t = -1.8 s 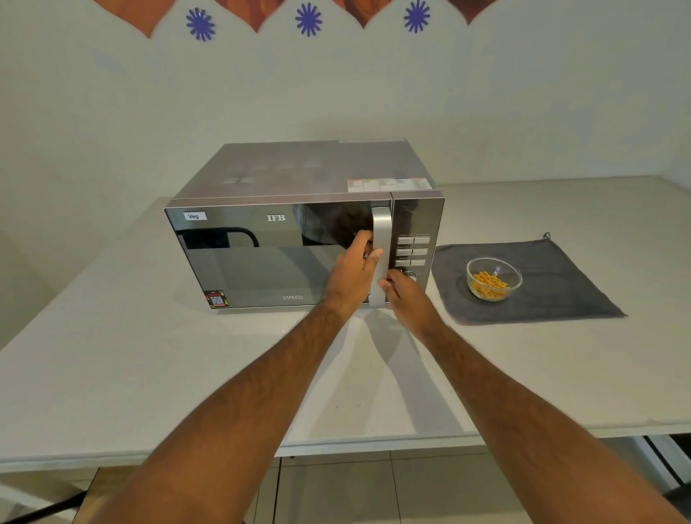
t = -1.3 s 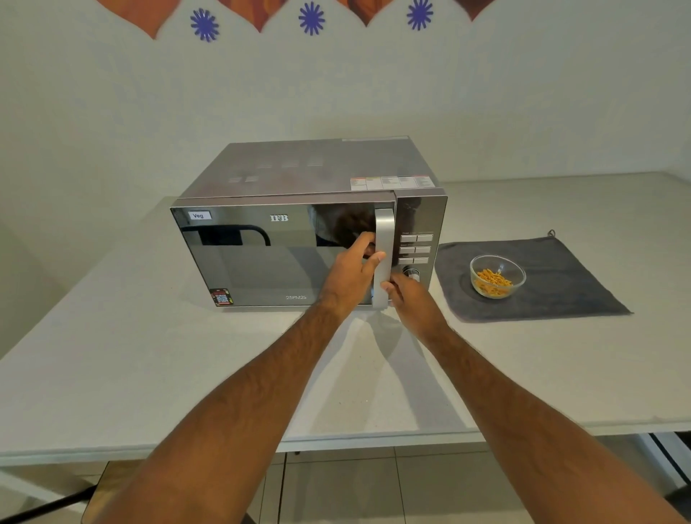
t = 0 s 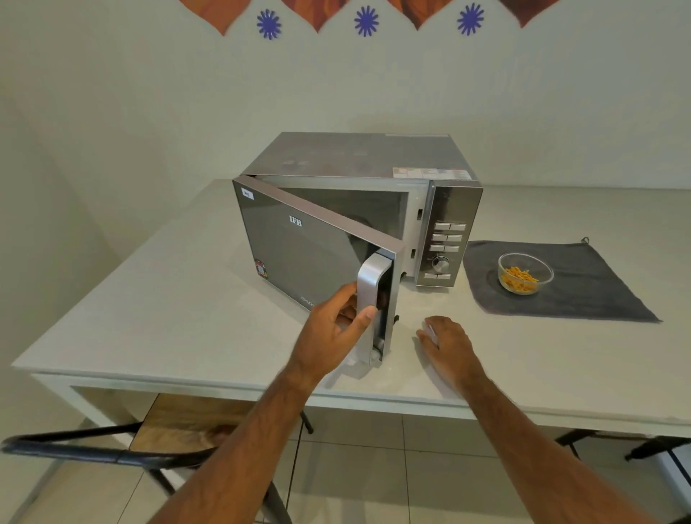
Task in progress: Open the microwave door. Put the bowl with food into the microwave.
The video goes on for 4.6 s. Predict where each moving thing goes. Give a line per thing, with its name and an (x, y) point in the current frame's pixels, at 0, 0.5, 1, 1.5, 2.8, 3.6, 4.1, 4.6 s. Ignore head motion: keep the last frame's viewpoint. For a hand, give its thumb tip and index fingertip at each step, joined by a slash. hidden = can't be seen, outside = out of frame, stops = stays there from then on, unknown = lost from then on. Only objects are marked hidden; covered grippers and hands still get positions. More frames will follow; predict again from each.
microwave door with silver handle: (311, 263) (289, 278) (243, 291) (217, 296) (192, 297) stops
left hand: (370, 308)/(365, 287) (291, 333)/(296, 318) (163, 345)/(187, 343) (81, 347)/(118, 338) (360, 280)/(357, 284) (460, 311)/(449, 301) (510, 279)/(491, 273) (508, 264)/(497, 269)
right hand: (419, 333)/(427, 324) (407, 340)/(425, 319) (403, 343)/(423, 324) (403, 344)/(422, 323) (411, 339)/(424, 324) (520, 289)/(517, 300) (551, 273)/(545, 283) (551, 277)/(538, 289)

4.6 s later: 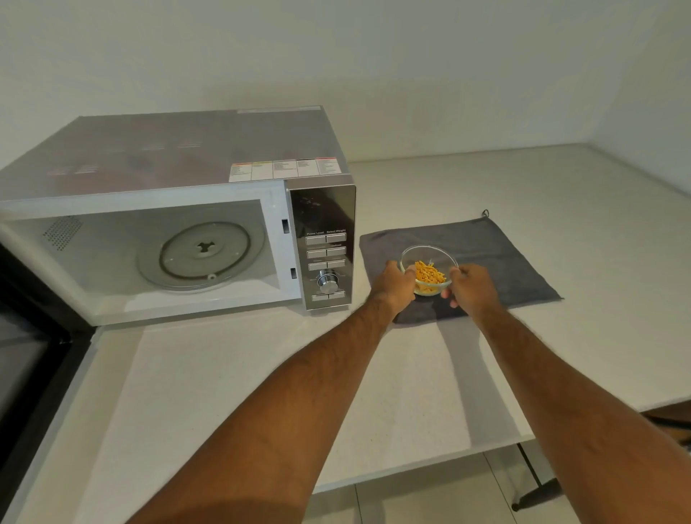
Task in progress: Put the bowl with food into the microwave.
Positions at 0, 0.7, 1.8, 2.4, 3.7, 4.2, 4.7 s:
glass bowl with yellow food: (429, 271) (416, 291) (214, 290) (187, 243) (195, 237) (186, 242) (186, 242)
left hand: (411, 263)/(402, 267) (393, 287)/(391, 291) (185, 290)/(191, 296) (159, 247)/(170, 255) (170, 233)/(178, 246) (160, 253)/(162, 251) (159, 311)/(158, 299)
right hand: (457, 270)/(446, 285) (433, 300)/(426, 309) (243, 291)/(244, 289) (210, 244)/(210, 245) (208, 223)/(217, 241) (210, 246)/(218, 256) (229, 321)/(237, 317)

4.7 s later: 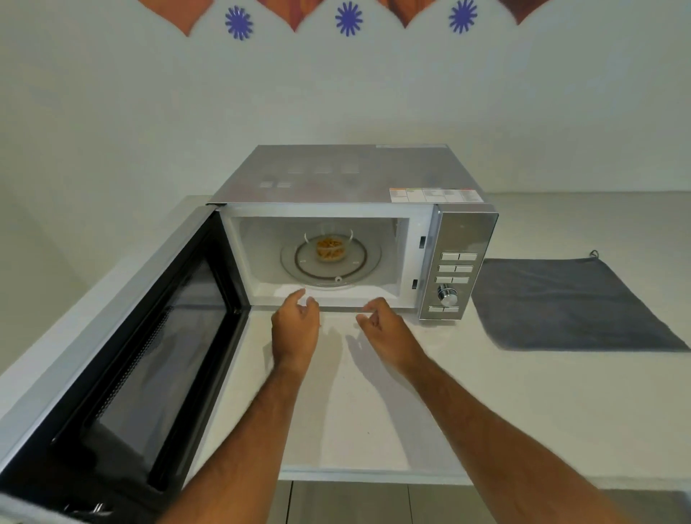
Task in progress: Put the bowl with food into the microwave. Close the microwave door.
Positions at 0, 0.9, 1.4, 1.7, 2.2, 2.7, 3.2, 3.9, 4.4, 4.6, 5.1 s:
microwave door with silver handle: (146, 357) (146, 357) (146, 357) (146, 357) (159, 365) (238, 348) (292, 312) (320, 276) (319, 269) stops
left hand: (308, 298)/(303, 289) (340, 383)/(325, 351) (313, 319)/(302, 268) (105, 295)/(123, 270) outside/(10, 419) (135, 434)/(205, 450) (347, 359)/(372, 371) (425, 258)/(424, 279) (431, 240)/(429, 253) (431, 237)/(428, 250) (429, 233)/(425, 255)
right hand: (360, 315)/(364, 314) (381, 391)/(404, 352) (382, 392)/(403, 353) (381, 391)/(403, 352) (382, 391)/(403, 352) (383, 392)/(403, 355) (423, 375)/(419, 372) (417, 319)/(419, 306) (422, 293)/(424, 286) (421, 290)/(423, 283) (422, 284)/(423, 278)

